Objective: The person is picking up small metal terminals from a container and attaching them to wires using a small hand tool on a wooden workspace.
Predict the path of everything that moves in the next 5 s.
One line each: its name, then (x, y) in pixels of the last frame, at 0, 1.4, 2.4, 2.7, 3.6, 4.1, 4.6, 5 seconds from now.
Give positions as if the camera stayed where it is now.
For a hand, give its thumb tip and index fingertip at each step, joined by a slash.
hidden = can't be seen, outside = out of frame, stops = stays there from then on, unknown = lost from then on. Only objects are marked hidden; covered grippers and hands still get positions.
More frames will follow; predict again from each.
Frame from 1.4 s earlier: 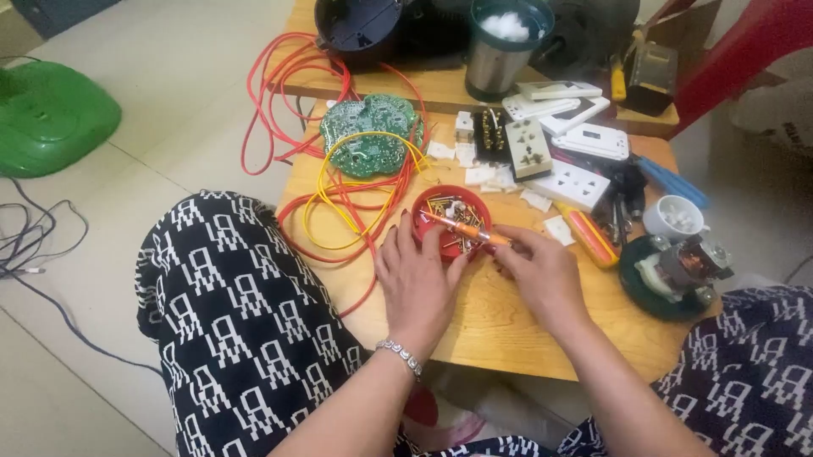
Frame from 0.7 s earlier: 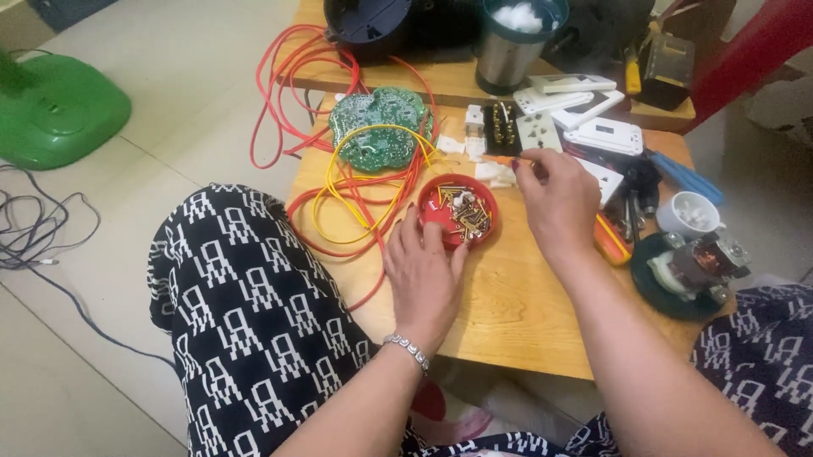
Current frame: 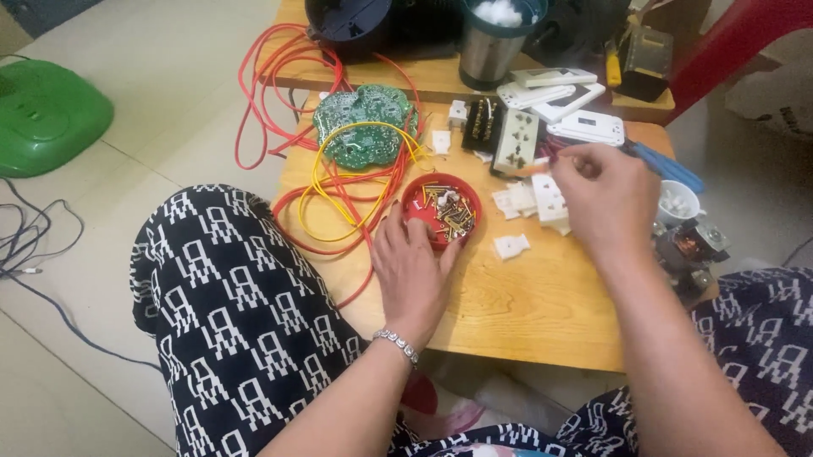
small orange screwdriver: (536, 168) (517, 178) (589, 158) (544, 193) (590, 158) (531, 177) (609, 167) (532, 161)
white triple socket block: (550, 198) hidden (567, 189) (567, 189) (567, 189) (564, 177) (576, 187) (576, 187)
cream socket block: (517, 141) (517, 141) (517, 141) (517, 141) (517, 141) (522, 136) (532, 124) (532, 124)
right hand: (561, 166)/(563, 155) (526, 183)/(526, 173) (614, 177)/(617, 157) (557, 195)/(557, 189) (604, 166)/(609, 158) (541, 194)/(547, 180) (629, 183)/(637, 169) (536, 171)/(542, 159)

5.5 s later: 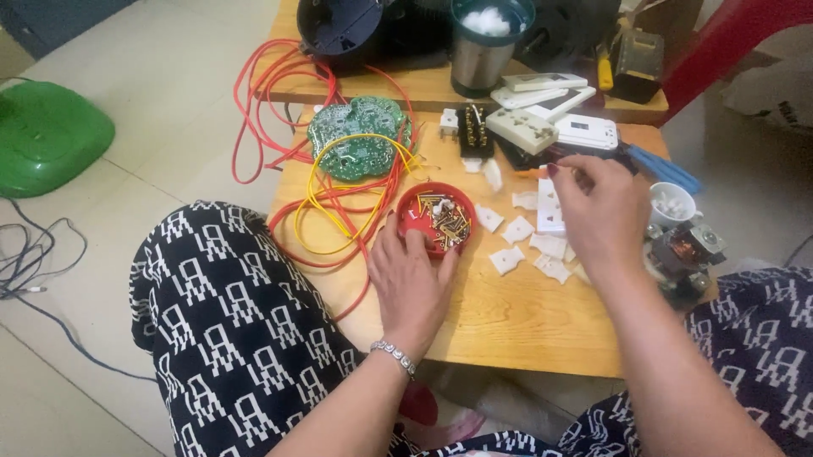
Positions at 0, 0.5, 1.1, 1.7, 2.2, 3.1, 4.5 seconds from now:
small orange screwdriver: (536, 173) (506, 161) (498, 157) (502, 153) (536, 185) (552, 191) (646, 209)
right hand: (562, 170)/(559, 163) (522, 167)/(527, 156) (509, 167)/(514, 156) (513, 162)/(514, 151) (553, 185)/(550, 183) (572, 190)/(574, 182) (672, 224)/(677, 208)

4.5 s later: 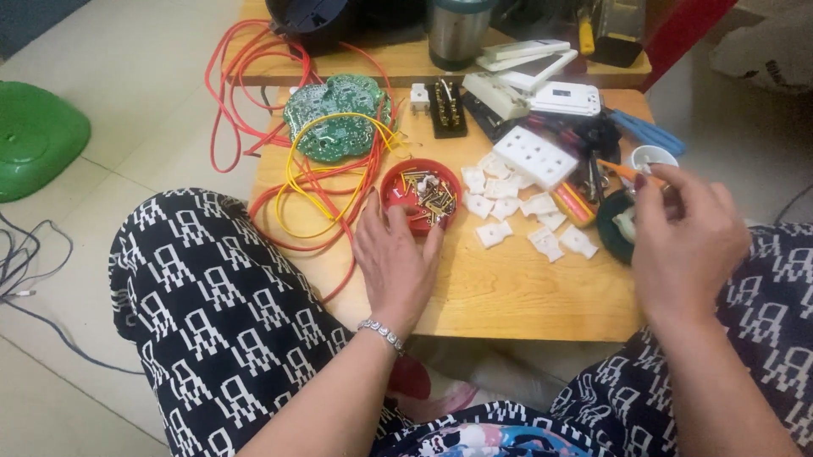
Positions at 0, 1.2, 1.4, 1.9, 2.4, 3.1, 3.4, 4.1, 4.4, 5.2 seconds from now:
small orange screwdriver: (625, 173) (523, 185) (557, 165) (542, 170) (560, 186) (560, 174) (589, 195) (597, 194) (603, 205) (599, 204)
white triple socket block: (535, 156) (525, 156) (558, 132) (568, 120) stops
right hand: (650, 186)/(655, 169) (530, 200)/(530, 192) (572, 179)/(567, 168) (554, 189)/(555, 172) (577, 189)/(576, 177) (584, 178)/(580, 167) (616, 184)/(613, 177) (630, 173)/(633, 173) (633, 185)/(639, 199) (629, 184)/(629, 184)

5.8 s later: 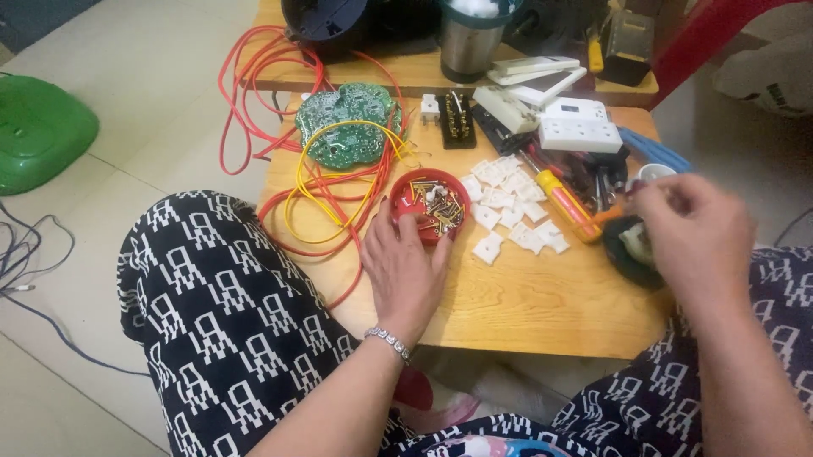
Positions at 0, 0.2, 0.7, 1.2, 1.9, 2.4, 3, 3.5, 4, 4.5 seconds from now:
small orange screwdriver: (611, 213) (583, 174) (553, 219) stops
yellow wire: (338, 178) (338, 178) (338, 178) (338, 178) (338, 178) (341, 175) (345, 173) (367, 202) stops
red bowl of metal terminals: (429, 204) (430, 205) (428, 206) (440, 210) (450, 208) stops
left hand: (449, 239)/(417, 223) (449, 239)/(417, 223) (457, 240)/(424, 227) (462, 243)/(426, 218) (408, 222)/(395, 202) (367, 201)/(346, 183) (371, 197)/(373, 159) (472, 244)/(468, 231) (470, 254)/(465, 239) (467, 249)/(467, 241)
right hand: (644, 191)/(641, 197) (629, 195)/(619, 181) (545, 241)/(565, 231) (497, 242)/(496, 216) (466, 266)/(457, 241) (474, 257)/(461, 234) (478, 254)/(466, 233) (485, 244)/(479, 216) (479, 245)/(475, 231) (492, 230)/(488, 229)

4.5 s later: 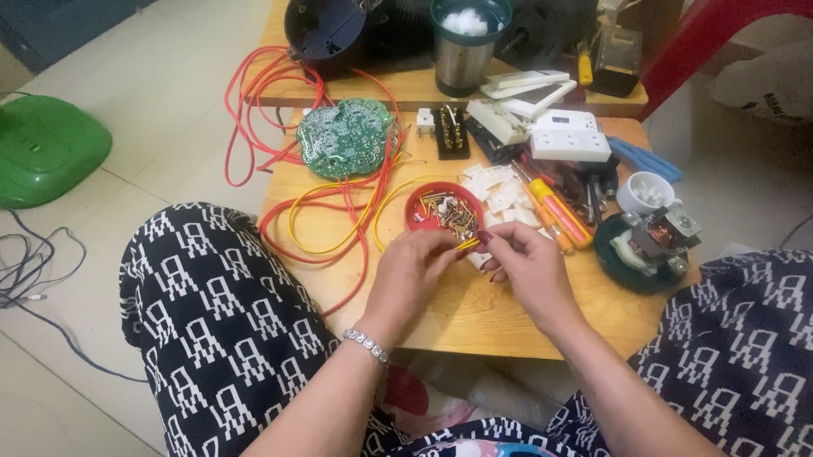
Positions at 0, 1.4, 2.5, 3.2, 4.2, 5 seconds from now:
left hand: (460, 257)/(460, 249) (459, 260)/(459, 256) (457, 259)/(457, 251) (453, 253)/(466, 256) (456, 264)/(457, 267) (426, 239)/(429, 237)
right hand: (484, 238)/(482, 237) (483, 254)/(479, 259) (493, 232)/(482, 250) (494, 233)/(485, 255) (483, 246)/(483, 268) (464, 239)/(459, 234)

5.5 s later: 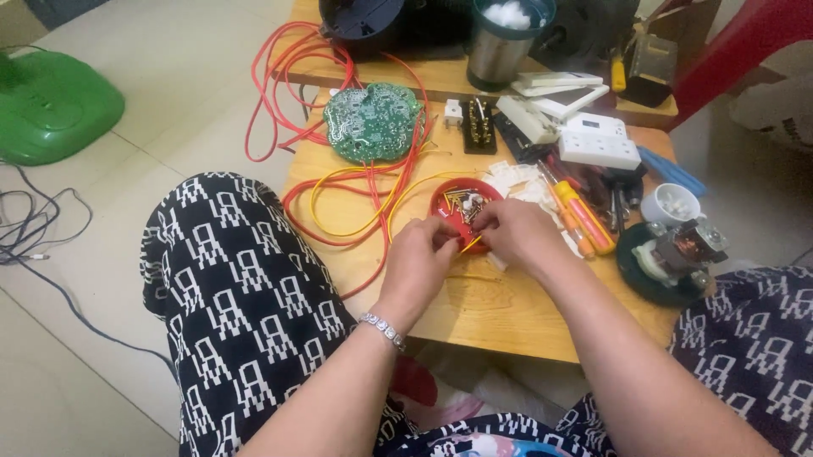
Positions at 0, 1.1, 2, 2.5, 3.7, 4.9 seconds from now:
small orange screwdriver: (573, 227) (573, 227) (573, 227) (567, 218) (491, 239) (497, 243)
left hand: (455, 247)/(455, 239) (456, 246)/(455, 240) (447, 233)/(445, 213) (465, 243)/(466, 238) (442, 223)/(442, 209) (450, 219)/(445, 208)
right hand: (488, 238)/(477, 233) (480, 234)/(478, 237) (583, 237)/(592, 231) (564, 236)/(574, 224) (508, 260)/(492, 254) (513, 259)/(503, 269)

